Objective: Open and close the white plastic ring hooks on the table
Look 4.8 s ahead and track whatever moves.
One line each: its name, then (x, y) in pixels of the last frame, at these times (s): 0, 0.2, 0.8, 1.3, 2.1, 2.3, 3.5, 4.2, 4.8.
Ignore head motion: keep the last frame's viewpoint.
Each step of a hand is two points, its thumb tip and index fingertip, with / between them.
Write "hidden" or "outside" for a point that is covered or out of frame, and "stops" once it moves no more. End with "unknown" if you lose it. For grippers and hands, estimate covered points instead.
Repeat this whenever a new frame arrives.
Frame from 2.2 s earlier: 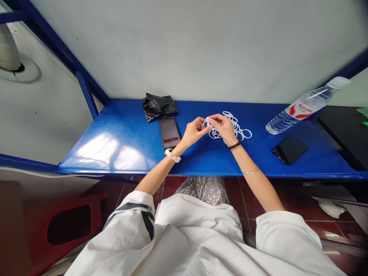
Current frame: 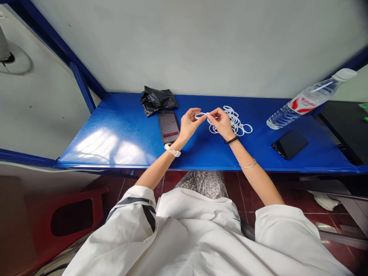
left hand: (207, 115)/(201, 111) (208, 115)/(200, 112) (211, 115)/(197, 114) (212, 115)/(197, 119) (209, 119)/(202, 112) (210, 121)/(206, 113) (211, 120)/(206, 111) (215, 121)/(207, 113) (203, 122)/(203, 113)

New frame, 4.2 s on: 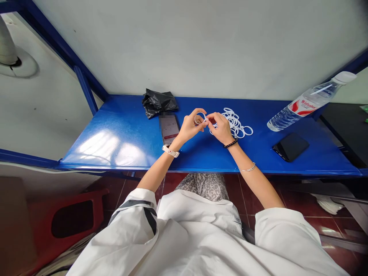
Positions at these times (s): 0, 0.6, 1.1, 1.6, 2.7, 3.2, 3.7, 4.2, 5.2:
white plastic ring hook: (200, 118) (201, 120) (189, 122) (189, 123) (185, 122) stops
white plastic ring hook: hidden hidden (212, 121) (211, 121) (205, 114) (206, 116) (205, 119) (205, 120) (203, 123)
left hand: (215, 123)/(207, 115) (204, 124)/(203, 115) (192, 124)/(188, 123) (193, 126)/(187, 121) (209, 118)/(209, 115) (207, 120)/(205, 114) (206, 123)/(207, 116) (209, 123)/(205, 120) (208, 117)/(204, 121)
right hand: (205, 119)/(205, 121) (206, 117)/(204, 119) (217, 115)/(212, 117) (210, 125)/(211, 127) (207, 119)/(206, 120) (202, 126)/(203, 125) (205, 116)/(206, 117) (205, 117)/(206, 118) (204, 119)/(205, 119)

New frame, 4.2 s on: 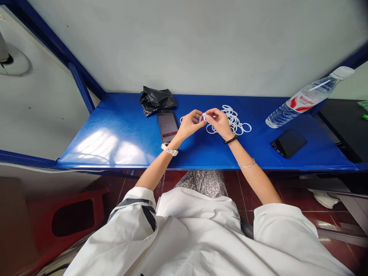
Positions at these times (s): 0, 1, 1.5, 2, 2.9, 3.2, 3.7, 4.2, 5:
left hand: (207, 120)/(204, 118) (207, 115)/(202, 119) (206, 113)/(202, 118) (207, 115)/(202, 118) (208, 117)/(201, 123) (208, 115)/(203, 121) (209, 121)/(206, 112) (202, 118)/(204, 110) (207, 118)/(206, 107)
right hand: (203, 115)/(204, 116) (202, 116)/(203, 117) (203, 114)/(204, 116) (203, 116)/(205, 119) (204, 118)/(206, 120) (204, 117)/(206, 117) (209, 113)/(209, 112) (201, 120)/(201, 123) (205, 117)/(204, 121)

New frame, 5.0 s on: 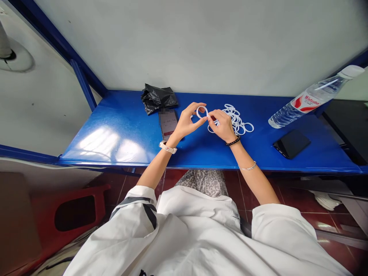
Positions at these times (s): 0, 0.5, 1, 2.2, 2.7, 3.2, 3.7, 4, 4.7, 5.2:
white plastic ring hook: (202, 113) (201, 114) (201, 117) (188, 115) (189, 116) (189, 114) hidden hidden hidden hidden
white plastic ring hook: (212, 128) (212, 128) (212, 128) (212, 128) (212, 128) (207, 124) (201, 121) (202, 118) (203, 115) (204, 115)
left hand: (210, 117)/(208, 106) (209, 118)/(204, 111) (205, 120)/(205, 113) (189, 119)/(187, 115) (188, 117)/(187, 116) (203, 122)/(202, 124) (202, 115)/(198, 121) (207, 109)/(198, 118) (205, 108)/(199, 120) (205, 115)/(197, 119)
right hand: (207, 116)/(206, 120) (207, 116)/(206, 119) (206, 116)/(205, 119) (215, 113)/(212, 116) (212, 123)/(211, 125) (207, 119)/(207, 121) (201, 118)/(203, 119) (207, 113)/(205, 117) (206, 114)/(206, 113) (206, 115)/(207, 117)

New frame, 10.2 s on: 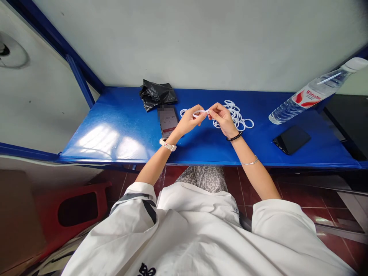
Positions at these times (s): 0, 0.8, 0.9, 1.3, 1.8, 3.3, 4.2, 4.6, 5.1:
left hand: (212, 110)/(203, 117) (214, 112)/(204, 119) (214, 113)/(204, 119) (212, 113)/(203, 119) (210, 111)/(203, 119) (212, 122)/(204, 120) (213, 119)/(208, 115) (209, 113)/(201, 120) (209, 113)/(204, 111)
right hand: (209, 110)/(209, 114) (206, 113)/(213, 116) (206, 113)/(214, 116) (207, 113)/(212, 116) (210, 109)/(211, 115) (205, 114)/(208, 112) (205, 120)/(200, 110) (200, 124)/(198, 109) (199, 120)/(199, 107)

